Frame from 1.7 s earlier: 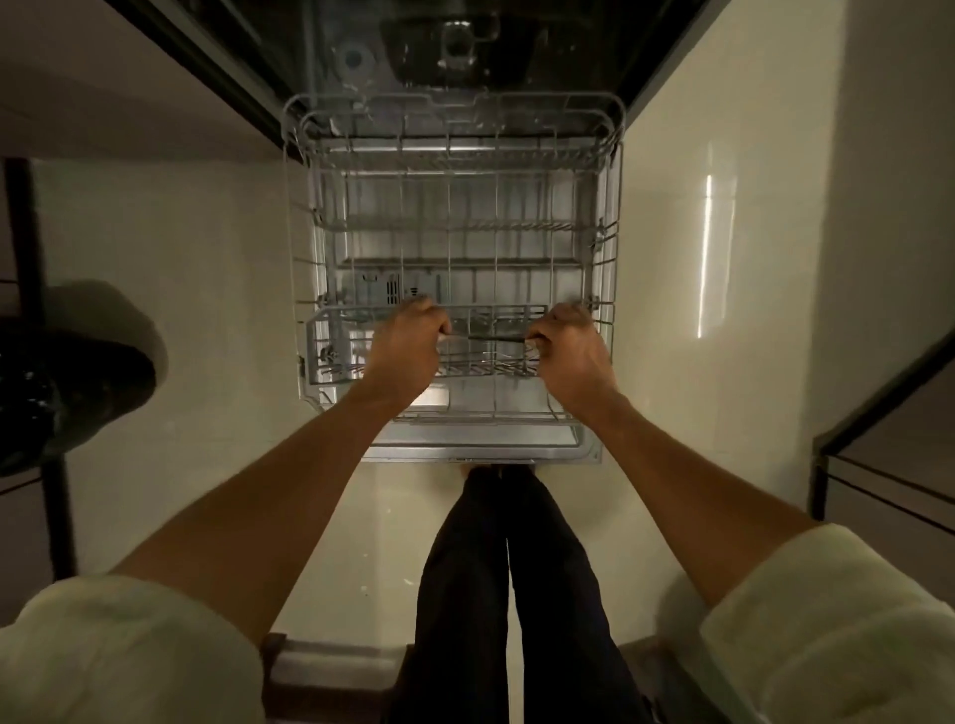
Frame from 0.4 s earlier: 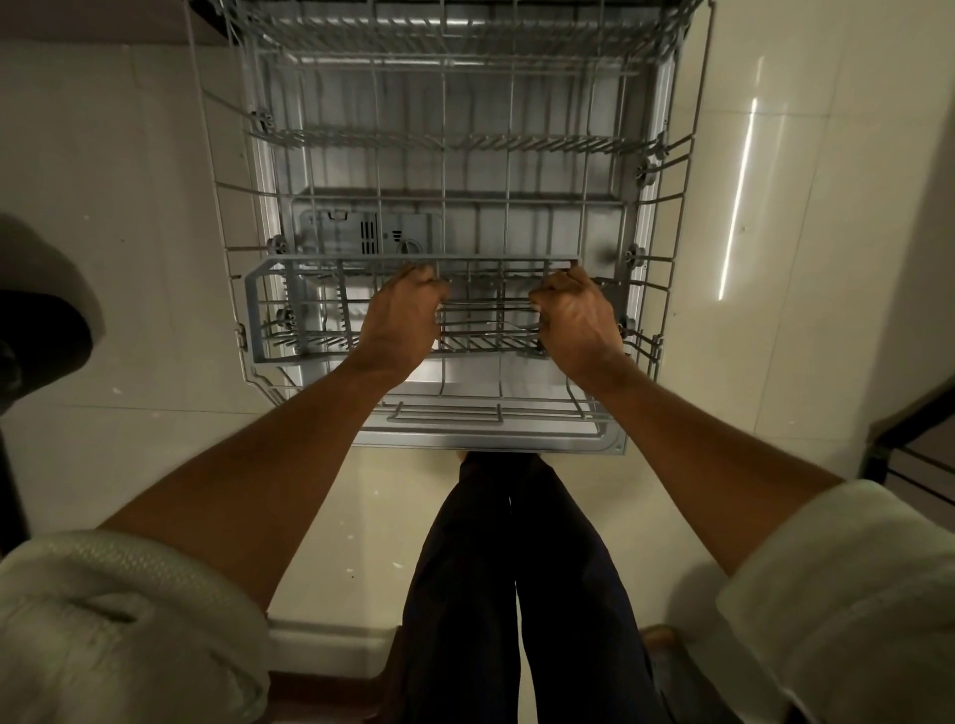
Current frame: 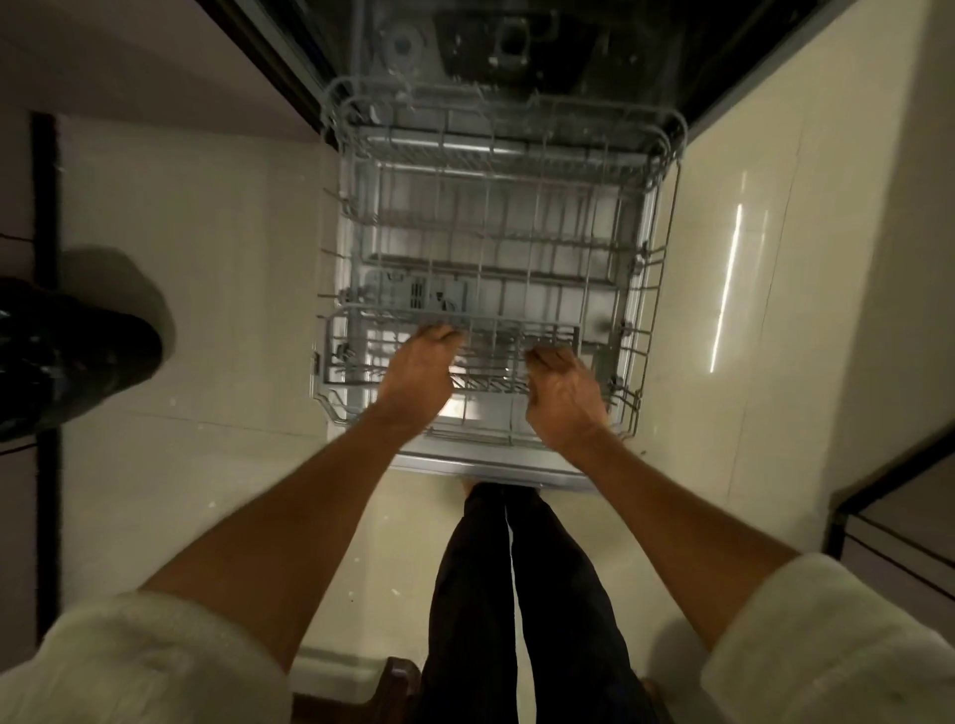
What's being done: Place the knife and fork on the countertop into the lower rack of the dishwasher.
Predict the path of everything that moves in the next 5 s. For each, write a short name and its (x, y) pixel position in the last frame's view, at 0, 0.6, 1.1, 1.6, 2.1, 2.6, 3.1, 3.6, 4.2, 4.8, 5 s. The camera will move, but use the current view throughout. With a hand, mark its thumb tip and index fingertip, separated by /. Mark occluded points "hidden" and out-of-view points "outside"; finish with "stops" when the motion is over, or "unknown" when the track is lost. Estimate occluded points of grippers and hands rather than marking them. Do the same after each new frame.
left hand: (429, 367)/(462, 333) (156, 416)/(106, 313) unknown
right hand: (543, 395)/(532, 362) (167, 396)/(151, 286) outside unknown

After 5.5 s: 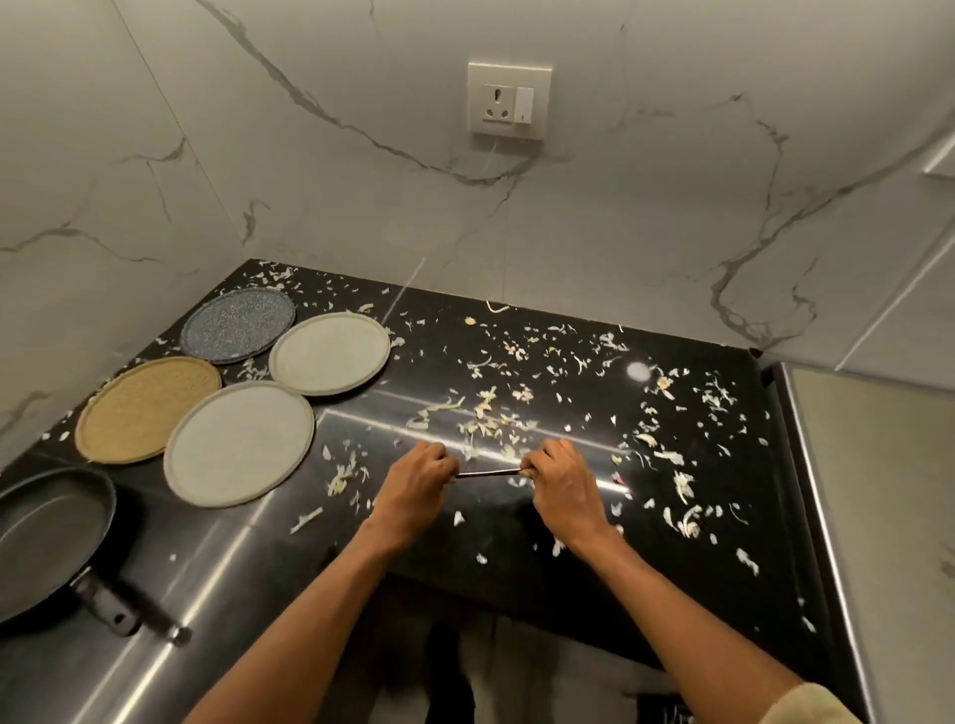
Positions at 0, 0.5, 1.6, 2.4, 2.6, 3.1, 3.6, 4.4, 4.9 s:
metal table knife: (488, 473) (553, 617) outside outside outside outside outside outside outside
left hand: (439, 493)/(450, 488) (489, 649)/(504, 649) outside unknown
right hand: (535, 480)/(531, 478) (616, 633)/(612, 637) outside unknown

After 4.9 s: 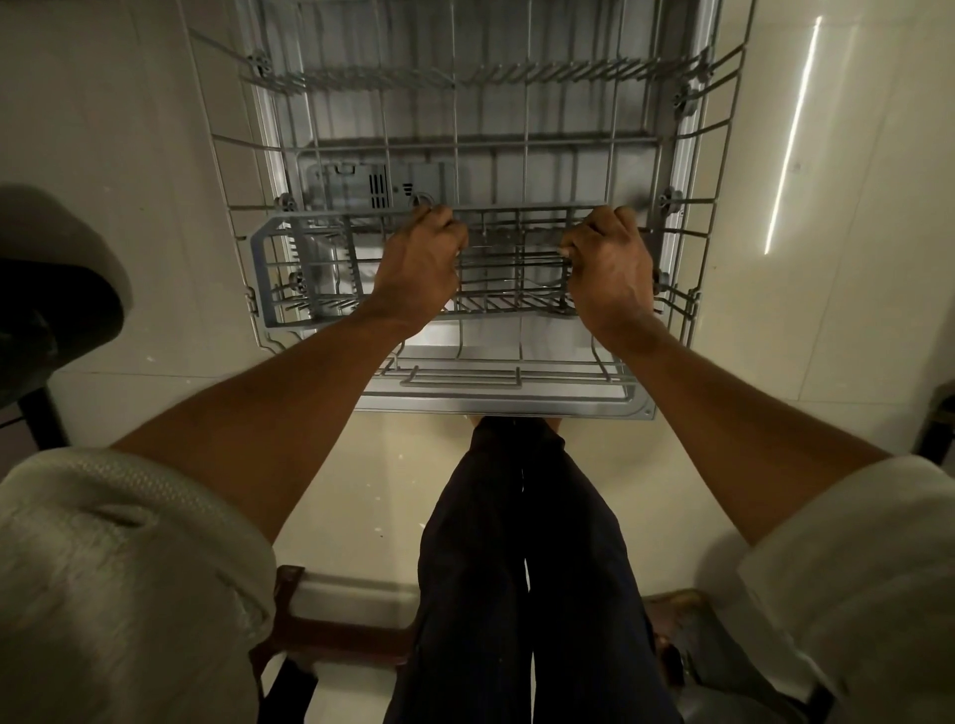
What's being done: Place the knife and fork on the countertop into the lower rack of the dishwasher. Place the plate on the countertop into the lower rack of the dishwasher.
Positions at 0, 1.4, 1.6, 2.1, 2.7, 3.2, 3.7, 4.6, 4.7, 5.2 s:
left hand: (441, 267)/(457, 250) (405, 335)/(415, 256) (362, 380)/(336, 274) outside unknown
right hand: (583, 256)/(572, 243) (504, 313)/(509, 231) (436, 356)/(437, 239) outside unknown

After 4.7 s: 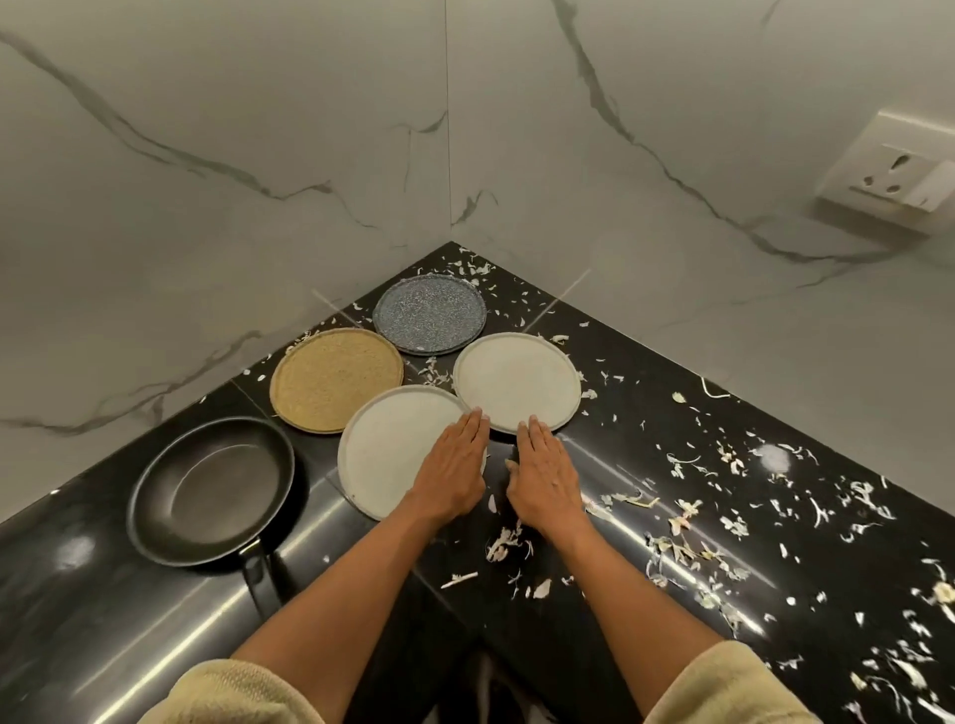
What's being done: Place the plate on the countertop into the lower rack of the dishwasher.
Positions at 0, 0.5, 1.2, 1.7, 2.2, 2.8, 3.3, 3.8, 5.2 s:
smaller white plate: (516, 382) (519, 375) (538, 399) (545, 382) (573, 406) (611, 527) (656, 630) outside outside
left hand: (476, 464)/(482, 411) (480, 441)/(490, 422) (517, 459)/(529, 439) (525, 435)/(537, 419) (547, 364)/(569, 334) (548, 557)/(570, 546) (609, 682)/(642, 659) outside outside
right hand: (512, 453)/(525, 415) (546, 446)/(540, 441) (584, 428)/(602, 412) (599, 389)/(599, 379) (636, 399)/(626, 388) (671, 583)/(651, 575) (740, 709)/(722, 681) outside unknown

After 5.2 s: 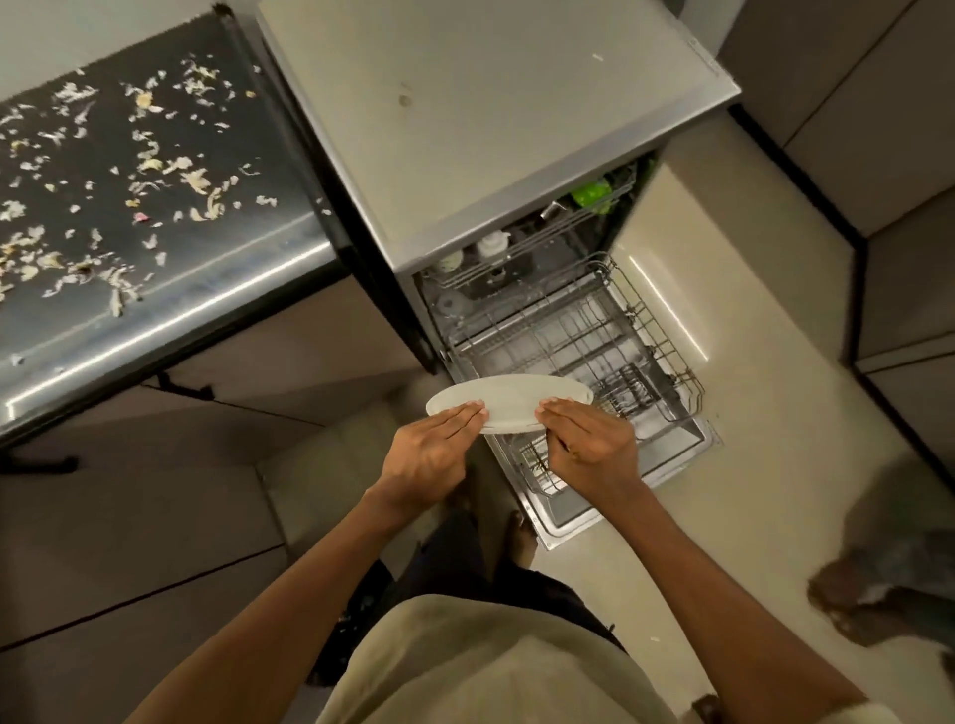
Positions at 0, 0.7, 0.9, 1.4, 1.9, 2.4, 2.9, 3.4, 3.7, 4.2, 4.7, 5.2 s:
smaller white plate: (509, 403) (571, 335) (583, 337) (616, 304) (625, 289) (625, 290) (625, 295) (634, 290) (639, 289) (615, 297) stops
left hand: (458, 432)/(487, 413) (542, 325)/(566, 313) (560, 313)/(580, 309) (611, 276)/(619, 282) (619, 259)/(631, 262) (615, 262)/(626, 267) (616, 265)/(625, 274) (636, 259)/(644, 261) (641, 257)/(651, 255) (607, 269)/(623, 267) (598, 278)/(628, 256) (583, 308)/(613, 279)
right hand: (558, 420)/(543, 412) (600, 354)/(601, 341) (609, 349)/(609, 340) (642, 314)/(639, 308) (649, 298)/(645, 294) (641, 300)/(639, 298) (647, 315)/(639, 311) (659, 309)/(651, 306) (667, 302)/(659, 300) (639, 308)/(635, 313) (635, 311)/(653, 300) (612, 314)/(634, 293)

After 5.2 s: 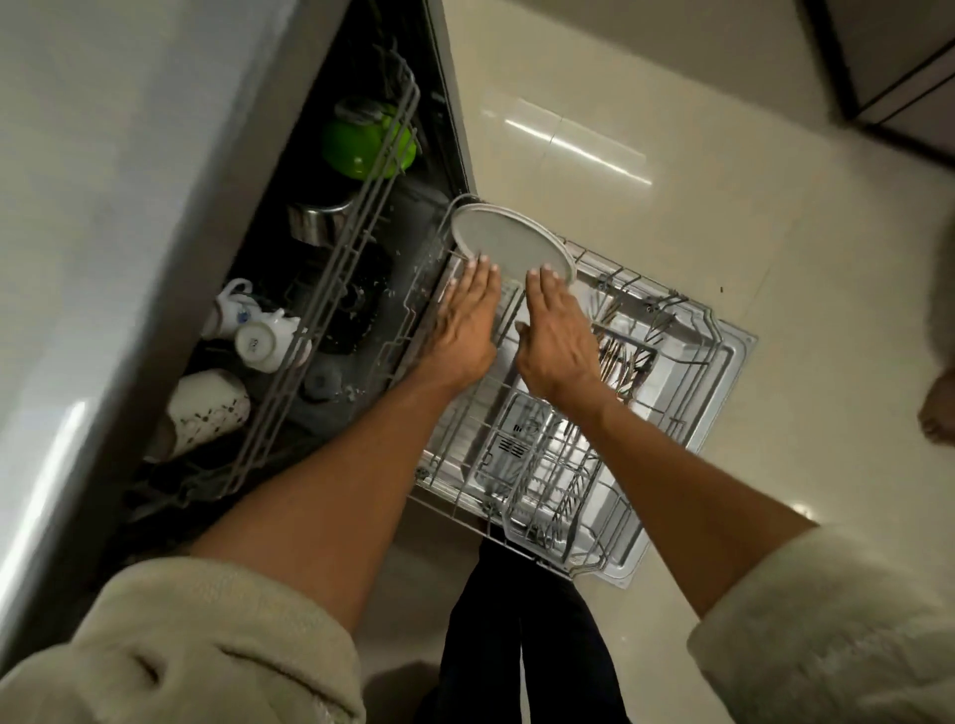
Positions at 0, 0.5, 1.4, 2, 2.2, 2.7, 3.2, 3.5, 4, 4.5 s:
left hand: (475, 338)/(491, 262) (438, 470)/(414, 389) outside outside outside outside outside outside unknown
right hand: (525, 325)/(537, 268) (429, 495)/(439, 406) outside outside outside outside outside outside unknown

